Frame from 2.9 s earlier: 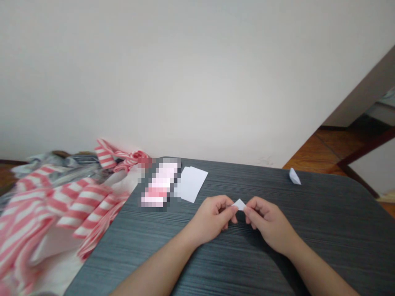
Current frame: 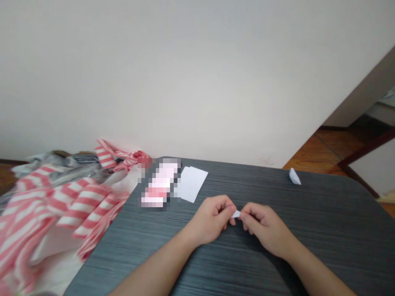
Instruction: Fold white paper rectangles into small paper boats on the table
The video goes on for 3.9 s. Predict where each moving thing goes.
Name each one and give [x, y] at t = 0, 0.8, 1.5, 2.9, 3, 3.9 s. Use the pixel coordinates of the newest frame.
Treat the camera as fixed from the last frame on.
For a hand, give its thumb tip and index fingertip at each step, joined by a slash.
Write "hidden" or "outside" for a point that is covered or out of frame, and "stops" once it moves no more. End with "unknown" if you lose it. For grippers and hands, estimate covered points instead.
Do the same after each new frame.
folded white paper boat: [236, 214] [240, 204] [239, 213] [238, 214] [238, 214] [239, 211]
left hand: [236, 208]/[233, 218] [237, 205]/[233, 218] [238, 208]/[239, 207] [239, 210]/[242, 219] [239, 209]/[242, 217] [236, 206]/[242, 208]
right hand: [241, 215]/[246, 228] [249, 208]/[251, 219] [248, 213]/[253, 223] [240, 214]/[238, 212] [241, 215]/[238, 212] [245, 210]/[237, 208]

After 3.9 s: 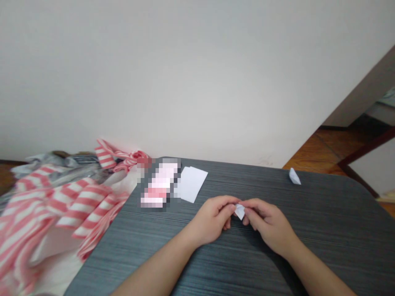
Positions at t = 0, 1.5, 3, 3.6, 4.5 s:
left hand: [237, 206]/[243, 208] [238, 211]/[236, 220] [243, 219]/[231, 231] [243, 219]/[231, 230] [240, 214]/[236, 228]
right hand: [245, 210]/[237, 209] [242, 212]/[243, 224] [241, 214]/[240, 219] [242, 212]/[242, 219] [243, 211]/[246, 221]

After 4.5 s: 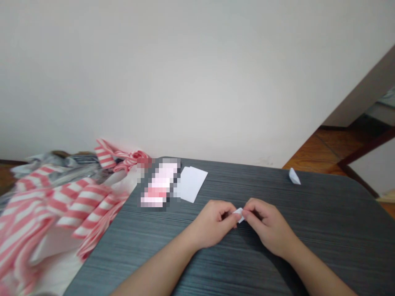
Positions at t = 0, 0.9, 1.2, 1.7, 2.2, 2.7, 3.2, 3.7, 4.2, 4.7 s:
folded white paper boat: [239, 214] [239, 219] [239, 217] [240, 211] [239, 207] [241, 203] [238, 207] [239, 210] stops
left hand: [241, 215]/[236, 229] [239, 211]/[238, 227] [237, 210]/[237, 224] [237, 202]/[236, 210] [234, 198]/[234, 202] [231, 196]/[230, 199] [241, 210]/[237, 198] [238, 208]/[237, 212] [240, 213]/[240, 213] [239, 212]/[239, 220]
right hand: [243, 211]/[247, 222] [243, 214]/[247, 225] [243, 212]/[247, 222] [247, 209]/[249, 216] [249, 208]/[247, 211] [253, 203]/[250, 207] [250, 207]/[249, 213] [249, 209]/[247, 214] [244, 212]/[245, 221] [242, 214]/[242, 220]

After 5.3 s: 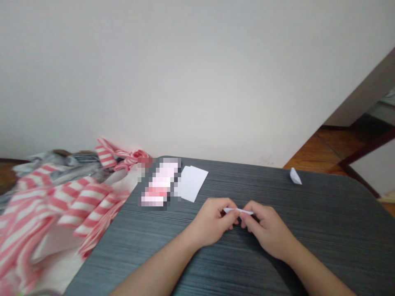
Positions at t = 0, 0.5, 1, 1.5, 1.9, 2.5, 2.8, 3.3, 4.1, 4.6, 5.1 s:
right hand: [241, 215]/[243, 226] [243, 214]/[242, 221] [243, 210]/[244, 220] [242, 214]/[243, 224] [241, 215]/[241, 223] [244, 212]/[244, 219] [248, 208]/[247, 218] [250, 206]/[249, 217] [244, 214]/[244, 218] [243, 216]/[244, 224] [244, 212]/[246, 222]

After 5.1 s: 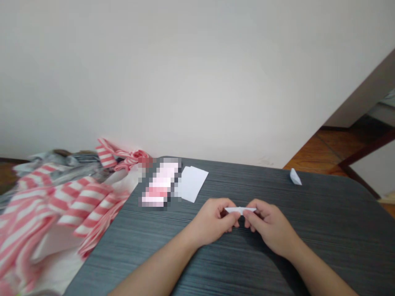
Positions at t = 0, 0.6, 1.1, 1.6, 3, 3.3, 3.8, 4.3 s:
left hand: [240, 216]/[238, 222] [240, 214]/[237, 222] [238, 206]/[235, 214] [235, 200]/[232, 209] [243, 219]/[245, 224] [242, 217]/[244, 220] [241, 217]/[244, 219] [238, 212]/[239, 216]
right hand: [244, 213]/[246, 223] [245, 212]/[246, 222] [247, 209]/[247, 220] [253, 204]/[253, 217] [242, 214]/[244, 216] [242, 213]/[243, 214] [243, 214]/[241, 216] [246, 210]/[242, 214]

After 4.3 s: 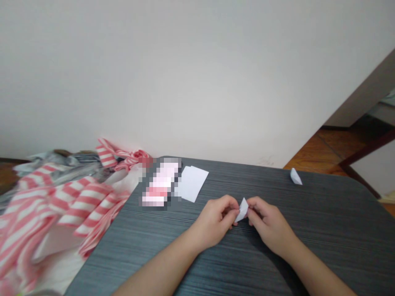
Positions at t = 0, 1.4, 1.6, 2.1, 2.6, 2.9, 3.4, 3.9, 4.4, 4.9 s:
folded white paper boat: [243, 210] [238, 209] [237, 208] [236, 204] [235, 204] [235, 205] [234, 205] [235, 205] [235, 205] [240, 214]
right hand: [246, 210]/[243, 215] [245, 212]/[246, 213] [245, 212]/[244, 216] [243, 213]/[238, 216] [243, 216]/[235, 214] [243, 216]/[235, 215] [241, 216]/[233, 216] [240, 218]/[234, 218] [246, 210]/[241, 209] [246, 212]/[240, 212]

